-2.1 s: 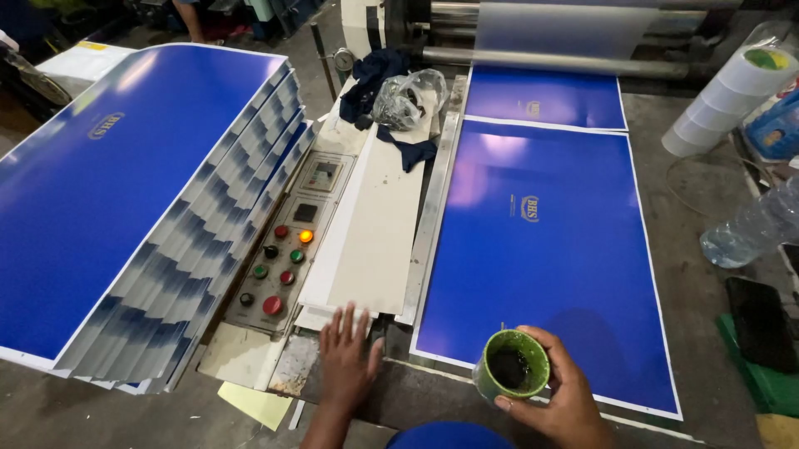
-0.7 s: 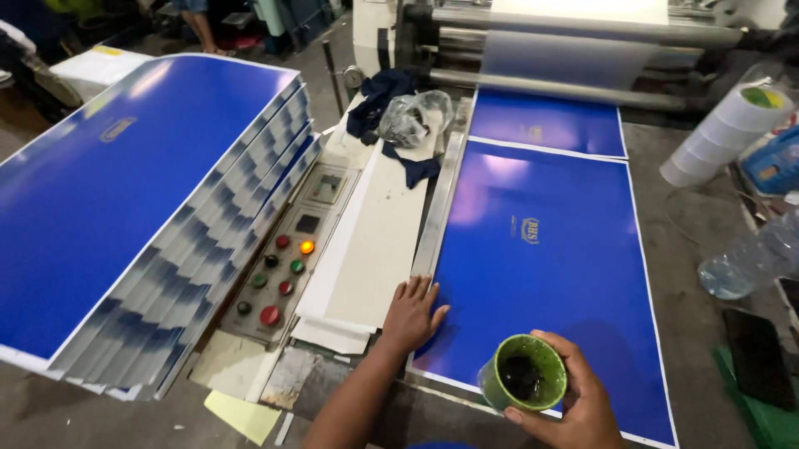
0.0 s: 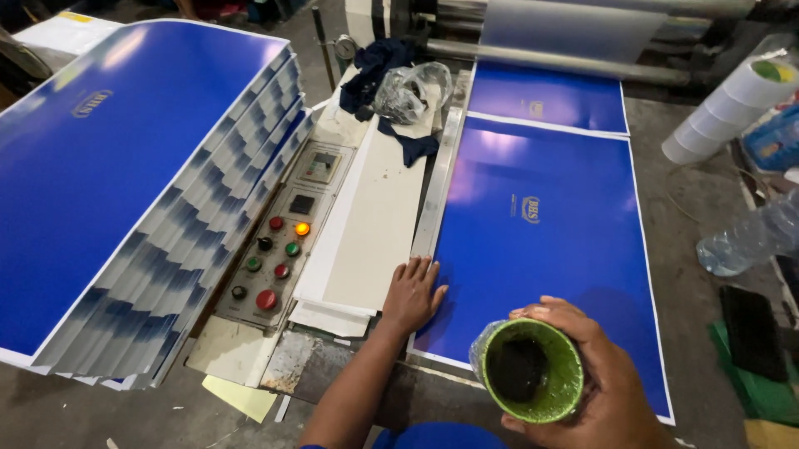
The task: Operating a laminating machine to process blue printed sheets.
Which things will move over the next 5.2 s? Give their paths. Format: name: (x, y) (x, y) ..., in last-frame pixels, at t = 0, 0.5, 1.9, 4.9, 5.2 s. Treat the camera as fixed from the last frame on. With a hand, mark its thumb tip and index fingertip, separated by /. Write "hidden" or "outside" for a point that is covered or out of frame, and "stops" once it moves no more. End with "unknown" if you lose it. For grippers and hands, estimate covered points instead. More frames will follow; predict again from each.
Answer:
green cup: (528, 369) (542, 414) hidden (586, 396) (639, 397)
right hand: (507, 419)/(539, 310) (570, 418)/(560, 353) unknown

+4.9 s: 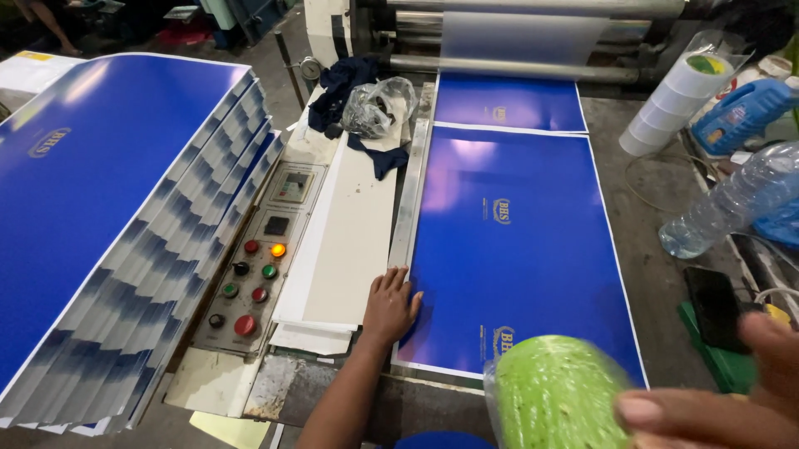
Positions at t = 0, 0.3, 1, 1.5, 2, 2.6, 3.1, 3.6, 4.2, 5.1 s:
green cup: (559, 397) (602, 388) (623, 205) (624, 137) (651, 133) (679, 142) stops
black smartphone: (715, 308) (715, 308) (715, 308) (715, 308) (715, 308) (715, 308) (682, 277) (678, 283) (677, 283) (689, 294)
left hand: (419, 293)/(407, 283) (420, 295)/(409, 288) (414, 294)/(406, 289) (400, 289)/(393, 284) (389, 290)/(385, 281) (398, 274)/(394, 268) stops
right hand: (654, 428)/(655, 409) (629, 402)/(641, 340) (598, 219)/(642, 200) (594, 146)/(638, 137) (626, 140)/(676, 138) (648, 240)/(673, 232) (666, 276)/(721, 254) (658, 285)/(718, 260) (657, 295)/(715, 265) (654, 316)/(726, 287)

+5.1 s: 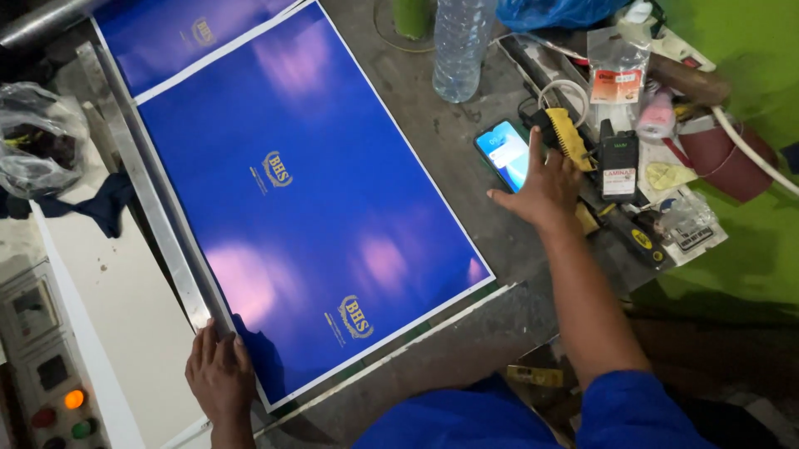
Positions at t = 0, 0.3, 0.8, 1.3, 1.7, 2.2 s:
black smartphone: (512, 160) (512, 161) (519, 169) (532, 202) stops
left hand: (238, 340)/(232, 336) (236, 340)/(231, 336) (236, 340)/(231, 336) (261, 339)/(247, 306) (304, 369)/(322, 323) (376, 404)/(324, 321)
right hand: (494, 195)/(540, 125) (499, 204)/(540, 132) (494, 200)/(552, 140) (365, 374)/(366, 290) (293, 370)/(273, 301) (372, 364)/(334, 303)

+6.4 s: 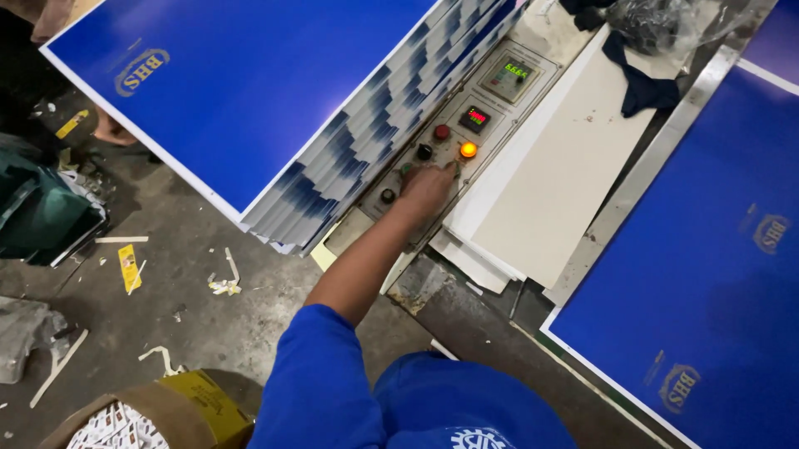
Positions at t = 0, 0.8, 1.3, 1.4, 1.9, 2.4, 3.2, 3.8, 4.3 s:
blue printed sheet: (712, 281) (712, 281) (712, 281) (712, 281) (712, 281) (712, 281) outside outside outside
black control knob: (387, 196) (378, 185) (373, 186) (369, 189) (367, 185) (368, 186) (365, 184) (367, 183) (378, 186)
left hand: (443, 182)/(449, 173) (386, 196)/(377, 194) (383, 188)/(369, 179) (378, 188)/(365, 178) (379, 187)/(362, 184) (378, 186)/(363, 186) (376, 184)/(362, 183) (379, 183)/(362, 181) (380, 181)/(369, 179)

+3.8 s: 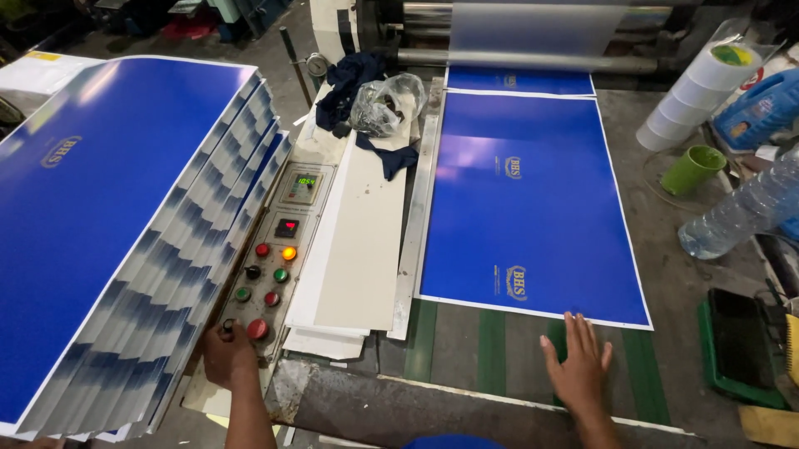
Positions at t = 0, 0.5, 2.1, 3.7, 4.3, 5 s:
blue printed sheet: (527, 197) (532, 101) stops
blue printed sheet: (75, 200) (75, 200) (218, 259) hidden (541, 300) (553, 302)
left hand: (238, 322)/(222, 328) (230, 320)/(220, 324) (400, 321)/(398, 314) (241, 328)/(228, 336) (238, 326)/(222, 332) (237, 329)/(220, 330)
right hand: (546, 339)/(570, 315) (533, 371)/(538, 360) (433, 389)/(429, 335) unknown

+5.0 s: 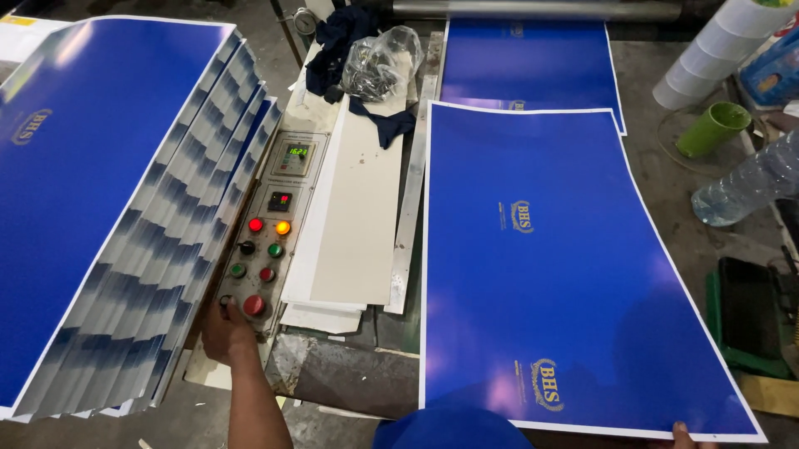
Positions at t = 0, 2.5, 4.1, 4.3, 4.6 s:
blue printed sheet: (552, 272) (550, 56) stops
blue printed sheet: (65, 175) (77, 147) (549, 253) (565, 257) (565, 259)
left hand: (232, 300)/(216, 301) (122, 298)/(124, 284) unknown
right hand: (674, 426)/(687, 413) (554, 339)/(549, 324) (671, 378)/(679, 362) (691, 390)/(701, 367) (687, 396)/(700, 376)

